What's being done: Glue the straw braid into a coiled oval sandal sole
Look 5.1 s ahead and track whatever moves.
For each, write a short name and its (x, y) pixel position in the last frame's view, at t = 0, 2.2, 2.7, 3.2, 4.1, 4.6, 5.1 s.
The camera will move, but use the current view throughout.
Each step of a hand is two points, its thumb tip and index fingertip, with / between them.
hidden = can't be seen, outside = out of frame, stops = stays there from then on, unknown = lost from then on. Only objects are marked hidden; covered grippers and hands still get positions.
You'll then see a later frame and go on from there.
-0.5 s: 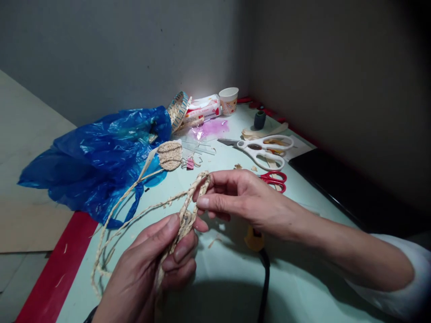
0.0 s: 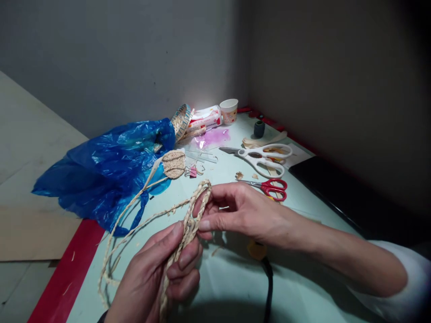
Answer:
straw braid with coiled end: (190, 226) (176, 242) (175, 242) (185, 244) (183, 251) (183, 244) (181, 251)
right hand: (190, 232)/(197, 227) (192, 228)/(186, 217) (199, 211)/(190, 213) (202, 210)/(198, 217) (194, 235)/(187, 234) (195, 231)/(195, 228) (191, 232)/(191, 229)

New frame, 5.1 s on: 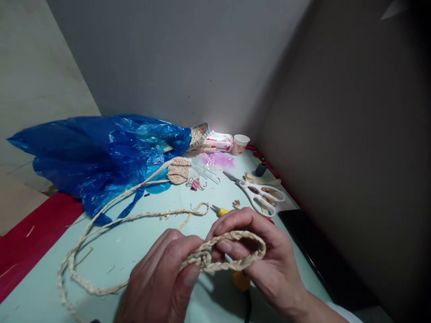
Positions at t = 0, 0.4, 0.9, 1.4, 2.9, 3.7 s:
straw braid with coiled end: (201, 257) (197, 249) (193, 247) (189, 242) (179, 236) (196, 243)
left hand: (197, 258)/(204, 249) (194, 249)/(203, 236) (192, 247)/(198, 235) (189, 243)/(196, 227) (193, 230)/(182, 226) (209, 239)/(204, 247)
right hand: (218, 242)/(220, 239) (216, 240)/(217, 236) (218, 232)/(217, 233) (220, 233)/(218, 231) (227, 226)/(213, 219) (207, 233)/(208, 234)

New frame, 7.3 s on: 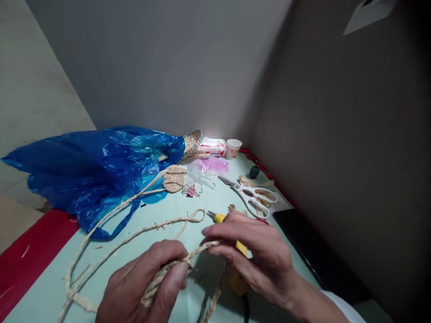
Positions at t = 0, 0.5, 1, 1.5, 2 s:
straw braid with coiled end: (172, 267) (185, 264) (175, 249) (173, 248) (166, 244)
right hand: (214, 249)/(206, 238) (225, 243)/(213, 243) (216, 226)/(215, 224) (214, 211)/(214, 210) (249, 246)/(255, 256)

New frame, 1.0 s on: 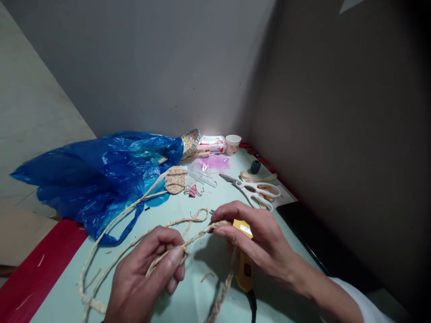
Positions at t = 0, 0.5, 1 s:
straw braid with coiled end: (176, 252) (176, 250) (169, 247)
right hand: (216, 227)/(215, 225) (213, 211)/(215, 210) (253, 243)/(260, 252)

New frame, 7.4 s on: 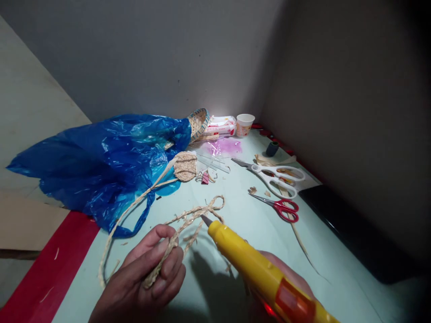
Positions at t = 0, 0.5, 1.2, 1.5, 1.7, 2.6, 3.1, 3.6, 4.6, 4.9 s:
straw braid with coiled end: (166, 252) (162, 251) (167, 253) (172, 260) (165, 264) (175, 263) (181, 254) (186, 250) (199, 263) (195, 255)
yellow hot glue gun: hidden (298, 230) (277, 231) (270, 231) stops
left hand: (173, 241)/(164, 233) (171, 241)/(166, 233) (174, 242)/(170, 239) (181, 247)/(175, 242) (174, 240)/(171, 243) (177, 244)/(177, 247) (185, 247)/(180, 244) (190, 247)/(192, 240) (202, 256)/(200, 273) (197, 249)/(196, 266)

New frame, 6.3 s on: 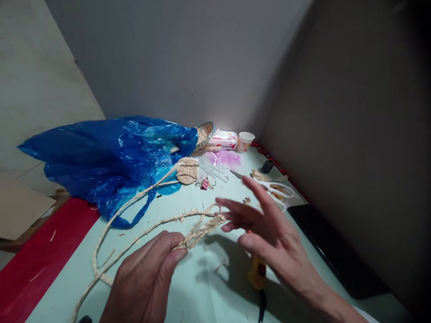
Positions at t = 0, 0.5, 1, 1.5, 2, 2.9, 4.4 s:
straw braid with coiled end: (193, 237) (195, 237) (204, 248) (217, 289) (225, 284) outside (222, 252)
left hand: (174, 251)/(185, 245) (177, 253)/(184, 244) (182, 260)/(190, 253) (202, 298)/(213, 277) (210, 290)/(219, 281) (209, 322)/(223, 292) (204, 249)/(209, 261)
right hand: (234, 235)/(238, 186) (247, 205)/(248, 221) (247, 213)/(267, 244) (217, 277)/(236, 322) (221, 268)/(237, 322) outside (250, 262)/(244, 257)

